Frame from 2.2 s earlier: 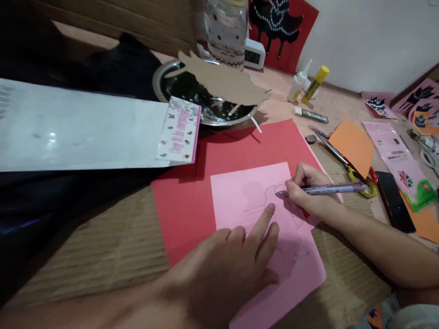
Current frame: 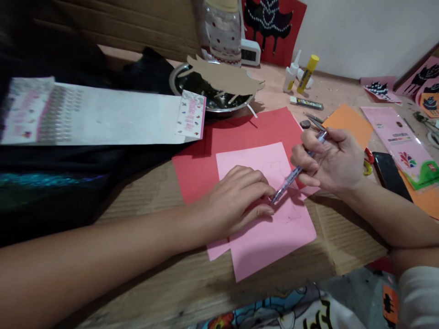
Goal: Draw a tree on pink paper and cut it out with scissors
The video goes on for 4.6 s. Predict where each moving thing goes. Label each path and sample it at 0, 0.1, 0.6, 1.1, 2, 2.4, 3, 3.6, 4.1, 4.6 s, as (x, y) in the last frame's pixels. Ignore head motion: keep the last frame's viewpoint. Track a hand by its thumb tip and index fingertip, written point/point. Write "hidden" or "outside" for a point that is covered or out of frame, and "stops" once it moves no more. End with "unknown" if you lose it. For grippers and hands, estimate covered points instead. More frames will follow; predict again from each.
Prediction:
purple mechanical pencil: (298, 170) (298, 170) (298, 171) (297, 171) (297, 170) (297, 169) (297, 169) (298, 174) (310, 161) (316, 155)
left hand: (276, 208)/(270, 204) (277, 209)/(271, 204) (278, 208)/(271, 204) (280, 209)/(271, 204) (279, 207)/(270, 203) (278, 206)/(270, 202) (278, 206)/(269, 203) (278, 205)/(271, 203) (265, 213)/(263, 198) (261, 215)/(264, 199)
right hand: (326, 105)/(320, 149) (326, 109)/(321, 149) (323, 114)/(320, 150) (321, 122)/(325, 153) (318, 119)/(323, 149) (319, 119)/(322, 150) (320, 117)/(322, 148) (319, 125)/(304, 165) (277, 152)/(296, 155) (290, 138)/(294, 146)

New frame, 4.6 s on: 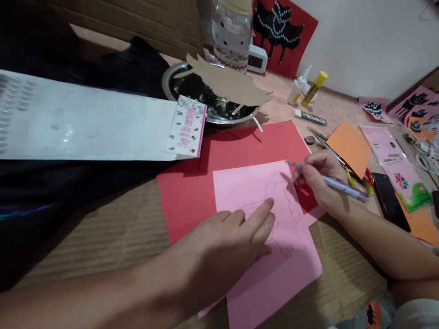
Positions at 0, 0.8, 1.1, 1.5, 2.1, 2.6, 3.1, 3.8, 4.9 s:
purple mechanical pencil: (328, 181) (318, 151) (319, 145) (306, 210) (300, 203) (304, 194) (327, 176) (325, 185) (320, 186)
small gray eraser: (310, 140) (308, 139) (307, 130) (274, 196) hidden hidden hidden (302, 158) (302, 158)
left hand: (260, 242)/(264, 222) (265, 235)/(265, 222) (265, 235)/(265, 222) (255, 236)/(267, 221) (248, 239)/(269, 219) (233, 254)/(270, 222) (256, 233)/(253, 227) (256, 208)/(251, 169) (229, 219)/(255, 201)
right hand: (300, 160)/(302, 167) (309, 141)/(304, 138) (308, 133)/(301, 129) (283, 199)/(274, 199) (282, 194)/(275, 197) (287, 182)/(277, 182) (316, 157)/(285, 153) (289, 169)/(297, 173) (279, 178)/(298, 183)

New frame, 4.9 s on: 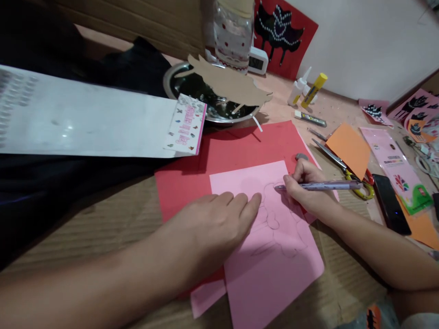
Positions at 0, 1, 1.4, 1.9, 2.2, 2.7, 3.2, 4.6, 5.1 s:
purple mechanical pencil: (319, 186) (318, 186) (317, 186) (317, 185) (317, 185) (317, 185) (342, 176) (319, 191) (319, 188)
left hand: (227, 218)/(253, 201) (228, 218)/(248, 205) (231, 217)/(248, 206) (232, 215)/(248, 205) (232, 213)/(248, 204) (231, 213)/(246, 206) (234, 218)/(252, 215) (250, 217)/(256, 214) (259, 214)/(257, 212)
right hand: (278, 178)/(297, 183) (278, 178)/(296, 183) (277, 178)/(295, 183) (275, 180)/(293, 184) (276, 178)/(294, 184) (276, 177)/(294, 184) (299, 156)/(296, 164) (274, 185)/(292, 188) (275, 186)/(294, 189)

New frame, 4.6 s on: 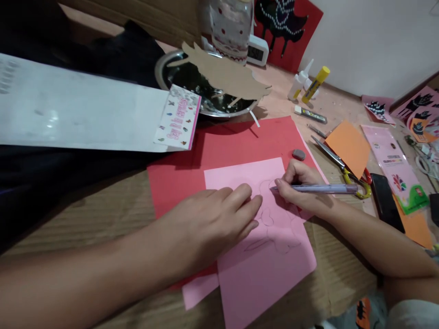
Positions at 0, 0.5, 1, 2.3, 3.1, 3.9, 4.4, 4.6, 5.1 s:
purple mechanical pencil: (316, 189) (316, 187) (315, 186) (317, 194) (318, 193) (318, 194) (326, 201) (327, 210) (324, 209)
left hand: (245, 213)/(252, 210) (253, 211)/(253, 208) (254, 213)/(253, 209) (253, 213)/(254, 206) (253, 212)/(253, 208) (253, 213)/(253, 207) (250, 213)/(254, 208) (234, 216)/(260, 212) (233, 214)/(258, 211)
right hand: (270, 182)/(288, 186) (271, 184)/(290, 187) (272, 182)/(291, 186) (274, 194)/(292, 195) (274, 196)/(292, 197) (275, 198)/(293, 198) (280, 202)/(299, 202) (279, 205)/(300, 207) (279, 204)/(295, 208)

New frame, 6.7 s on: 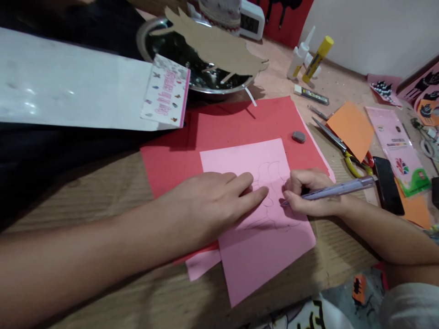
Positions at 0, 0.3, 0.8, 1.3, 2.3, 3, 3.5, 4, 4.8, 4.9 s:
purple mechanical pencil: (328, 192) (326, 195) (328, 169) (355, 205) (316, 167) (324, 194) (320, 197) (321, 196) (321, 194) (327, 189)
pink paper with pencil sketch: (259, 215) (259, 215) (259, 215) (270, 227) hidden (252, 192) stops
left hand: (234, 196)/(257, 196) (233, 196)/(256, 195) (247, 181)/(243, 136) (248, 173)/(235, 158) unknown
right hand: (281, 197)/(300, 198) (280, 197)/(299, 198) (285, 175)/(304, 174) (312, 177)/(313, 184) (296, 159)/(312, 158) (283, 182)/(297, 187) (279, 185)/(293, 189) (278, 184)/(293, 189) (281, 180)/(295, 186) (289, 170)/(296, 176)

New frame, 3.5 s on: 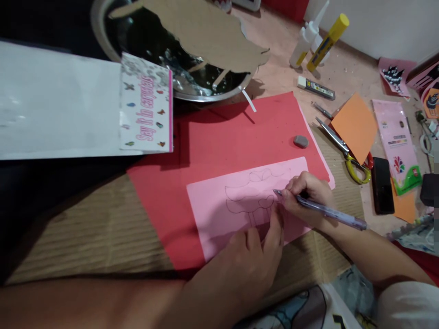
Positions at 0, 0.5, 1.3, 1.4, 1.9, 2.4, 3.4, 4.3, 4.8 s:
purple mechanical pencil: (320, 208) (321, 208) (322, 207) (329, 205) (311, 159) (299, 211) (313, 181) (314, 191) (314, 190)
small gray eraser: (300, 142) (300, 142) (300, 142) (300, 142) (300, 140) (272, 194) (290, 164) (294, 156) (294, 156)
left hand: (263, 249)/(277, 222) (260, 248)/(275, 223) (263, 241)/(273, 223) (266, 240)/(272, 221) (264, 237)/(280, 215) (270, 241)/(275, 227) (266, 238)/(281, 217) (270, 250)/(289, 227) (276, 248)/(288, 227)
right hand: (280, 193)/(294, 199) (279, 193)/(294, 198) (282, 191)/(296, 196) (291, 182)/(298, 188) (299, 145)/(293, 142) (282, 200)/(270, 199) (293, 171)/(286, 171) (268, 184)/(286, 189) (267, 185)/(287, 188)

